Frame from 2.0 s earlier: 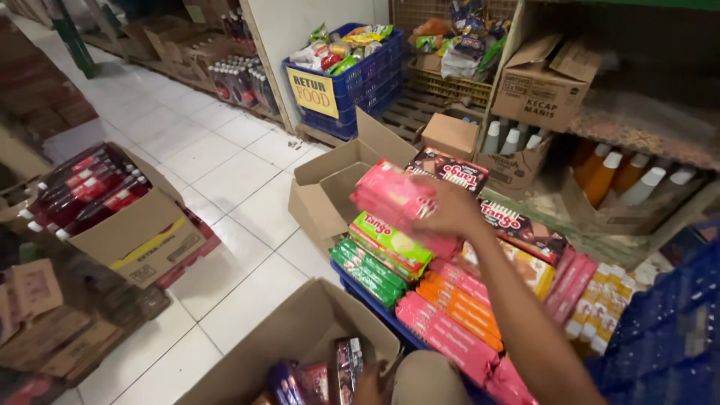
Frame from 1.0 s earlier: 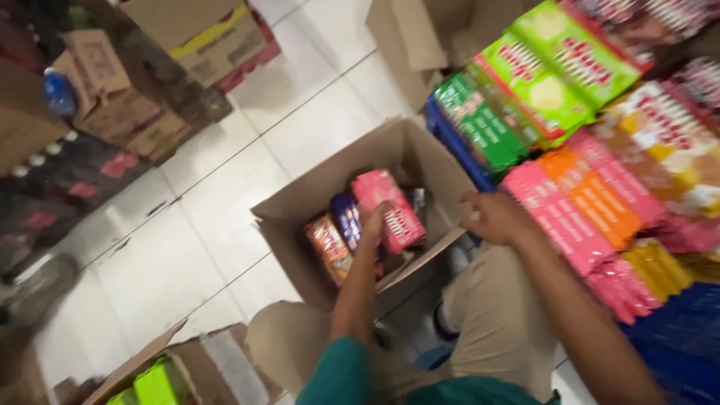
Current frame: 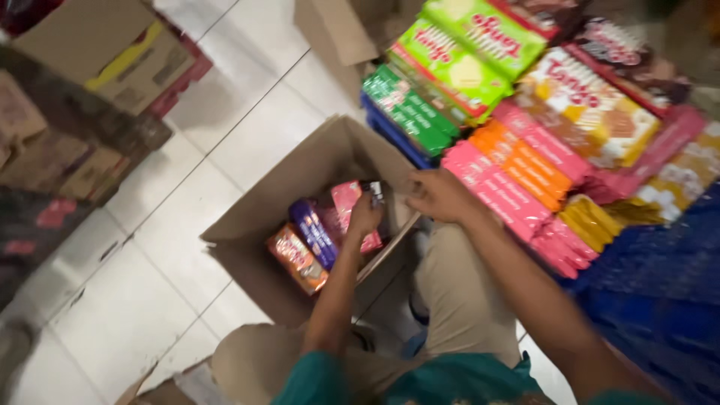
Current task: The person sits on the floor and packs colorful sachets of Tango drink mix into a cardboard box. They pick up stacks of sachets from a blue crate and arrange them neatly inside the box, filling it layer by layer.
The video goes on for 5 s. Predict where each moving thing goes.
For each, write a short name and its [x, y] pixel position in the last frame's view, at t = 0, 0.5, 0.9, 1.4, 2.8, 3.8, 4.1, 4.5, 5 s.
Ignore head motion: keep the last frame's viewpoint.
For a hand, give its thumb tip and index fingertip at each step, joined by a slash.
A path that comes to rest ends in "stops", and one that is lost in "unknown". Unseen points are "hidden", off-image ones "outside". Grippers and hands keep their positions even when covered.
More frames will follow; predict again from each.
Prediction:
yellow and white Tango pack bundle: [587, 104] [552, 96] [553, 96] [564, 108] [335, 222] stops
dark brown Tango pack bundle: [630, 62] [630, 62] [630, 62] [630, 62] hidden [622, 61] [615, 64] [623, 64] [575, 93]
left hand: [383, 203]/[377, 191] [405, 220]/[418, 199] [411, 226]/[421, 205] [421, 223]/[421, 202] [340, 229]/[310, 210] [420, 223]/[436, 193] [423, 228]/[430, 198] [420, 227]/[430, 196] [416, 208]/[419, 208]
right hand: [408, 200]/[402, 181] [550, 123]/[579, 81] [550, 137]/[570, 70] [563, 152]/[592, 68] [391, 195]/[381, 175] [601, 68]/[643, 16] [581, 93]/[625, 27] [602, 103]/[629, 26] [557, 142]/[587, 42]

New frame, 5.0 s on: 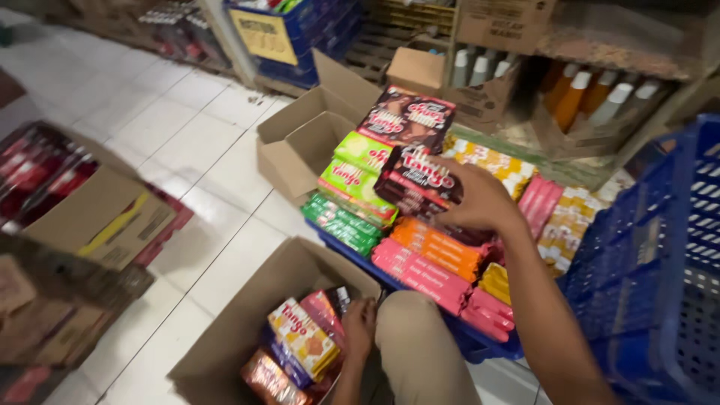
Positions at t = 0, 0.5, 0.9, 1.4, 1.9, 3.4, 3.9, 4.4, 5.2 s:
yellow and white Tango pack bundle: [304, 335] [304, 335] [304, 335] [304, 335] [289, 331] [323, 285] [326, 291] stops
dark brown Tango pack bundle: [433, 191] [270, 304] [256, 354] [246, 374] [233, 390] [225, 388] [229, 385] [225, 384] [232, 393]
purple Tango pack bundle: [287, 360] [287, 360] [287, 360] [287, 360] [287, 360] [287, 360] [287, 360] [282, 351] [314, 297]
left hand: [372, 303]/[375, 302] [298, 296]/[278, 302] [278, 350]/[251, 356] [264, 372]/[248, 352] [316, 361]/[314, 344] [277, 382]/[261, 379] [282, 383]/[257, 381] [276, 385]/[260, 376] [280, 376]/[240, 373]
right hand: [432, 227]/[429, 159] [299, 316]/[275, 265] [331, 306]/[331, 289] [339, 313]/[338, 299] [331, 310]/[334, 296] [319, 294]/[324, 263] [288, 310]/[285, 292] [274, 369]/[269, 351] [311, 314]/[297, 297]

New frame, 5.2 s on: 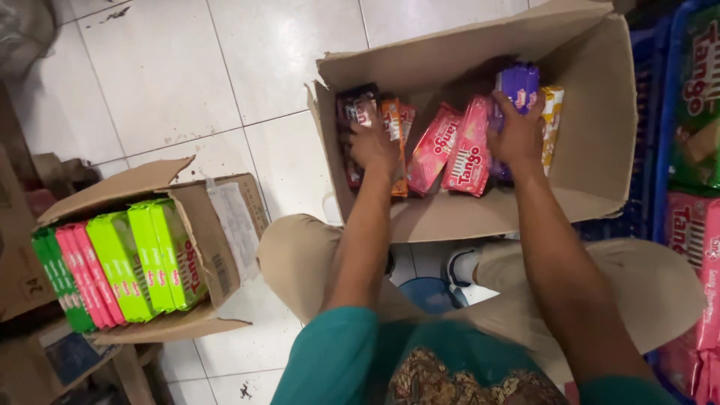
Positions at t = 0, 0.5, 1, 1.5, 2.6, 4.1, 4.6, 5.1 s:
dark brown Tango pack bundle: [358, 126] [362, 125] [362, 124] [441, 119] stops
purple Tango pack bundle: [515, 113] [520, 128] [521, 129] [520, 127] [527, 118] stops
orange Tango pack bundle: [393, 141] [393, 141] [393, 141] [393, 141] [408, 139] [480, 112] [477, 113] [481, 127]
dark pink Tango pack bundle: hidden hidden hidden hidden hidden [368, 149] [374, 134] [385, 125]
left hand: [397, 143]/[366, 103] [374, 141]/[386, 108] [380, 143]/[395, 121] [471, 139]/[462, 124] [421, 126]/[384, 98] [375, 118]/[376, 121] [383, 135]/[382, 120] [408, 119]/[422, 109]
right hand: [493, 128]/[496, 91] [514, 120]/[517, 64] [511, 134]/[516, 76] [516, 124]/[528, 75] [463, 152]/[479, 85] [461, 138]/[459, 106] [458, 137]/[457, 107] [464, 149]/[464, 116]

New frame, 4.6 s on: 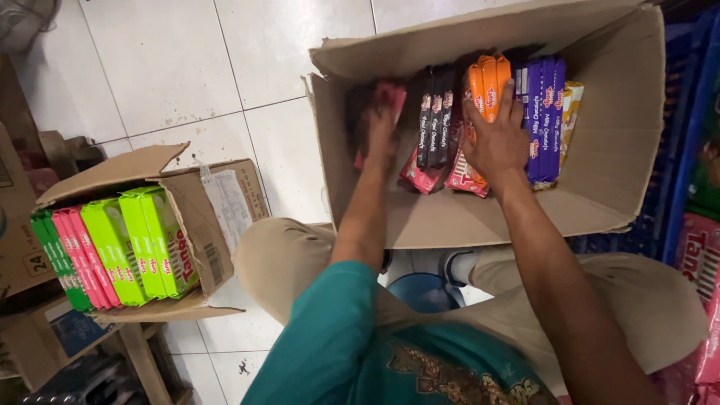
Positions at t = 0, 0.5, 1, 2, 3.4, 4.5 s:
dark brown Tango pack bundle: [436, 118] [436, 118] [436, 118] [442, 119] [380, 112] [372, 135]
orange Tango pack bundle: [488, 110] [492, 125] [498, 125] [495, 133] [495, 133] [465, 120]
dark pink Tango pack bundle: [380, 124] [392, 115] [393, 97] [393, 86] stops
left hand: [390, 125]/[389, 109] [416, 109]/[432, 99] [426, 97]/[417, 92] [326, 147]/[334, 114] [328, 136]/[333, 124] [332, 111]/[337, 96]
right hand: [465, 136]/[467, 102] [471, 149]/[473, 112] [476, 152]/[477, 108] [439, 129]/[425, 122] [384, 126]/[372, 123] [449, 145]/[476, 84]

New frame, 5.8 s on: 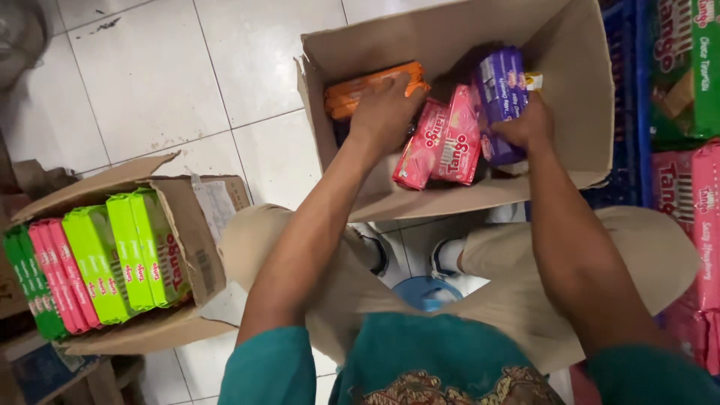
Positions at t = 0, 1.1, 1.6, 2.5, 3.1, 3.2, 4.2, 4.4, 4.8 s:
pink Tango pack bundle: [460, 135] [467, 108] [473, 82] [465, 99] stops
purple Tango pack bundle: [503, 106] [397, 162] [390, 146] [385, 116] [394, 153] [394, 155] [394, 150] stops
pink Tango pack bundle: [421, 144] [421, 144] [421, 144] [430, 148] [499, 91] [493, 93] [487, 97] [491, 107] [470, 126]
left hand: [403, 111]/[420, 92] [383, 178]/[395, 151] [397, 179]/[387, 135] [378, 153]/[367, 110] [384, 168]/[388, 143] [382, 171]/[389, 145] [392, 160]/[387, 142] [364, 172]/[361, 135] [362, 153]/[361, 131]
right hand: [484, 129]/[520, 98] [438, 135]/[483, 87] [446, 114]/[456, 98] [414, 165]/[436, 130] [498, 131]/[512, 68] [491, 137]/[505, 70] [467, 124]/[510, 87] [472, 133]/[511, 91] [458, 158]/[490, 102]

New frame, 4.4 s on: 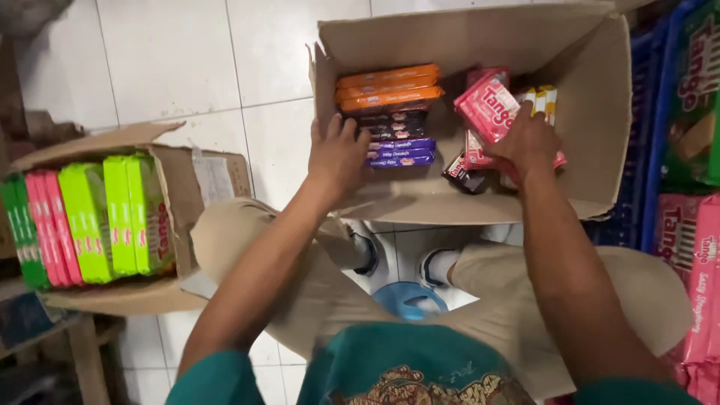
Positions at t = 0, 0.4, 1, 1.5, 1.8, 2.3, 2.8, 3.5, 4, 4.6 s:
pink Tango pack bundle: [484, 118] [484, 118] [484, 118] [484, 118] [484, 118] [484, 118] [452, 120] [472, 113] [381, 124] [376, 107]
pink Tango pack bundle: [503, 121] [479, 138] [473, 150] [423, 175] [381, 179] [376, 178] [391, 178] stops
left hand: [365, 171]/[367, 133] [365, 151]/[367, 128] [361, 142]/[361, 123] [350, 132]/[357, 115] [346, 130]/[353, 113] [352, 127]/[351, 115] [349, 127]/[353, 118] [344, 119]/[348, 114] [323, 125]/[317, 74] [331, 116]/[327, 74]
right hand: [480, 145]/[527, 107] [461, 169]/[502, 116] [472, 162]/[490, 121] [450, 191]/[426, 158] [394, 196]/[370, 177] [384, 191]/[382, 183] [450, 117]/[487, 103] [466, 111]/[499, 109] [412, 153]/[385, 113] [381, 138]/[360, 106]

